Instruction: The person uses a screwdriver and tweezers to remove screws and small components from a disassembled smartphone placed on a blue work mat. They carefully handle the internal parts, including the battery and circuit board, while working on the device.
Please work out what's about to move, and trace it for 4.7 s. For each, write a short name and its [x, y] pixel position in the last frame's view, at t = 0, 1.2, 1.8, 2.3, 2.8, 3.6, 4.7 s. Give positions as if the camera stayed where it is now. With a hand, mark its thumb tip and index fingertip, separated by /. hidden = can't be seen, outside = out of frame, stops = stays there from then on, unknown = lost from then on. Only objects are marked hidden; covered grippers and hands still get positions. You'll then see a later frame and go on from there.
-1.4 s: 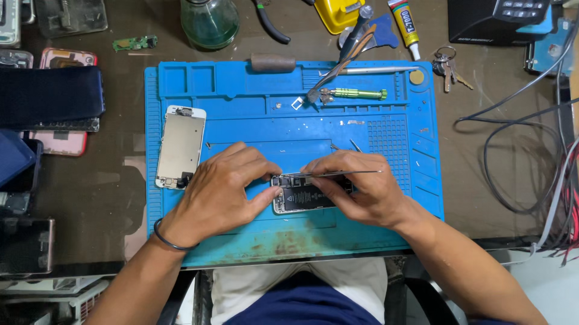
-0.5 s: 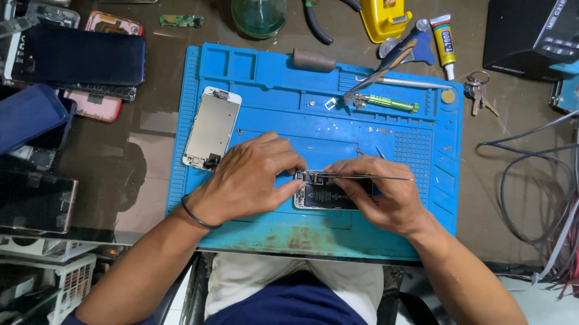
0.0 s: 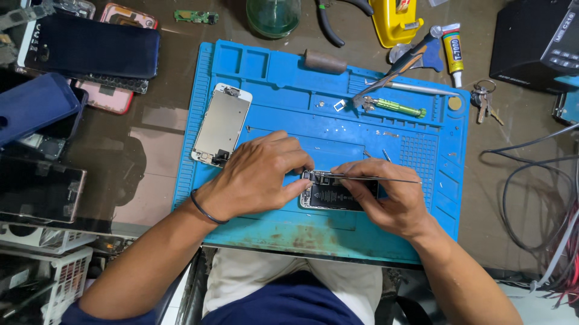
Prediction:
metal tweezers: [375, 178] [351, 240] [350, 241] [355, 238] [360, 227] [361, 210] [379, 163]
opened smartphone body with battery: [337, 191] [324, 191] [324, 191] [324, 190] [325, 191] [329, 192] [336, 192]
right hand: [346, 185]/[349, 179] [330, 224]/[323, 219] [330, 224]/[321, 216] [332, 219]/[323, 212] [337, 213]/[325, 206] [340, 200]/[331, 197] [349, 174]/[354, 165]

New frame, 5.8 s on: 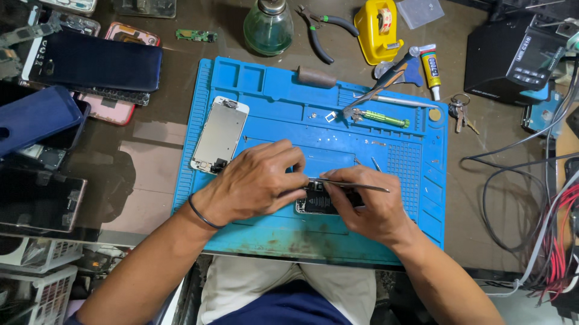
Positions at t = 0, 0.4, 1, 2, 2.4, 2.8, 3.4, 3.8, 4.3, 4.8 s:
metal tweezers: [351, 185] [344, 187] [406, 167] [404, 185] stops
purple screwdriver: [371, 180] [371, 180] [371, 180] [371, 180] [388, 199] [409, 189] [346, 183] [335, 178] stops
right hand: [327, 189]/[329, 181] [325, 190]/[323, 183] [372, 172]/[382, 162] [389, 221]/[412, 226] [389, 221]/[408, 230] [418, 196]/[435, 188] [347, 195]/[379, 181] [343, 190]/[370, 178] [338, 190]/[364, 178] [336, 191]/[361, 181]

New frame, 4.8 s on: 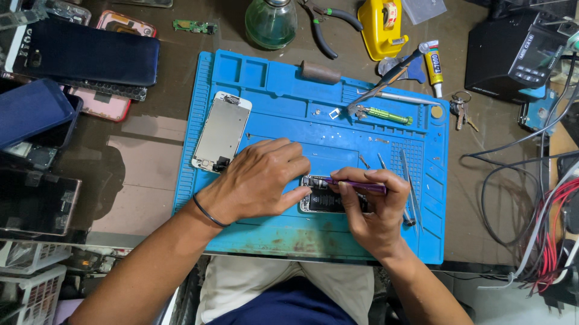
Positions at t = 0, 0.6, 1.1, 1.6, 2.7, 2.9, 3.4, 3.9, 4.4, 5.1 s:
purple screwdriver: [354, 184] [350, 187] [350, 188] [321, 188] [330, 192] [329, 189] hidden hidden hidden hidden
left hand: [310, 195]/[301, 182] [309, 195]/[301, 182] [310, 195]/[304, 181] [310, 194]/[303, 182] [311, 194]/[302, 184] [308, 196]/[309, 183] [309, 166]/[315, 156] [303, 151]/[313, 139] [298, 148]/[306, 136] [291, 141]/[295, 122]
right hand: [342, 190]/[369, 180] [339, 186]/[364, 181] [340, 190]/[362, 186] [325, 194]/[326, 188] [329, 180]/[351, 193] [321, 185]/[352, 186] [316, 186]/[355, 179] [328, 184]/[340, 179] [354, 177]/[345, 179] [329, 186]/[346, 182]

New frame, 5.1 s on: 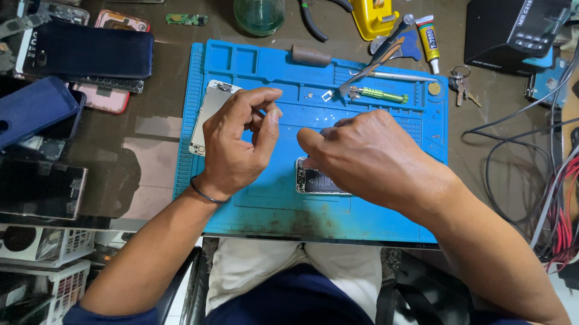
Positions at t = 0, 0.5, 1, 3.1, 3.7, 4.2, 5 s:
purple screwdriver: hidden hidden [314, 159] [391, 207] [381, 210] [379, 210] [373, 220]
opened smartphone body with battery: [326, 180] [326, 180] [326, 180] [326, 180] [336, 176] [338, 180] [335, 182]
right hand: [319, 164]/[333, 157] [314, 166]/[332, 162] [317, 168]/[337, 165] [392, 218]/[397, 214] [387, 222]/[391, 218] [389, 223]/[393, 220] [381, 229]/[382, 225]

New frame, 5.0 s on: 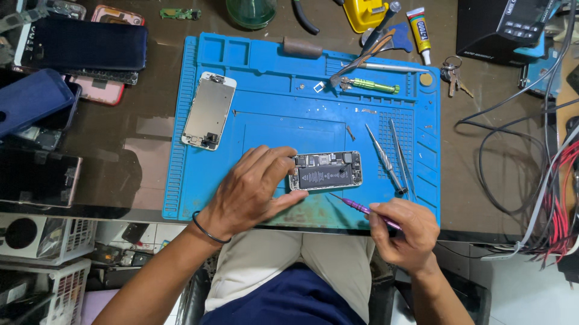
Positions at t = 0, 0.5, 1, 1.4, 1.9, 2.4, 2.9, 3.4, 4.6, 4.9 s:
purple screwdriver: [365, 209] [348, 207] [339, 200] [343, 203] stops
silver screwdriver: [385, 161] [385, 161] [385, 161] [384, 155] [407, 97] [406, 90] [414, 89] [403, 121] [412, 97] [423, 85]
left hand: [309, 195]/[289, 176] [308, 192]/[289, 174] [302, 187]/[289, 163] [300, 185]/[295, 159] [306, 153]/[302, 116] [287, 77]/[286, 82] [292, 83]/[289, 85] [288, 76]/[284, 78] stops
right hand: [372, 217]/[373, 213] [358, 216]/[359, 214] [357, 205]/[360, 200] [389, 172]/[399, 173] [406, 106]/[416, 94] [418, 83]/[436, 75] [405, 92]/[443, 69] [390, 124]/[387, 110] [408, 113]/[414, 104] [406, 98]/[406, 88]

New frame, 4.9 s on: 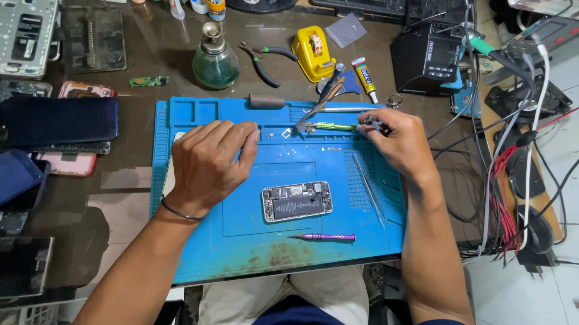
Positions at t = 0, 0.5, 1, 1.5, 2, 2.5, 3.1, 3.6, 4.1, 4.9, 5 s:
silver screwdriver: [375, 124] [311, 144] [246, 123] [351, 124] [379, 128] [369, 133] [368, 133] [369, 134] [366, 134] [343, 134] [340, 137]
left hand: [256, 135]/[253, 138] [237, 122]/[239, 125] [226, 117]/[227, 115] [235, 122]/[241, 118] [231, 125]/[250, 100] [250, 131]/[252, 107] [236, 127]/[243, 100] [223, 120]/[244, 103] [223, 123]/[245, 106] [230, 132]/[250, 112] [231, 133]/[252, 113]
right hand: [363, 135]/[361, 127] [312, 141]/[306, 143] [255, 128]/[250, 127] [347, 136]/[343, 133] [388, 121]/[385, 112] [377, 123]/[387, 106] [376, 122]/[388, 106] [379, 123]/[392, 105] [377, 122]/[391, 105] [339, 145]/[362, 115] [336, 148]/[357, 120]

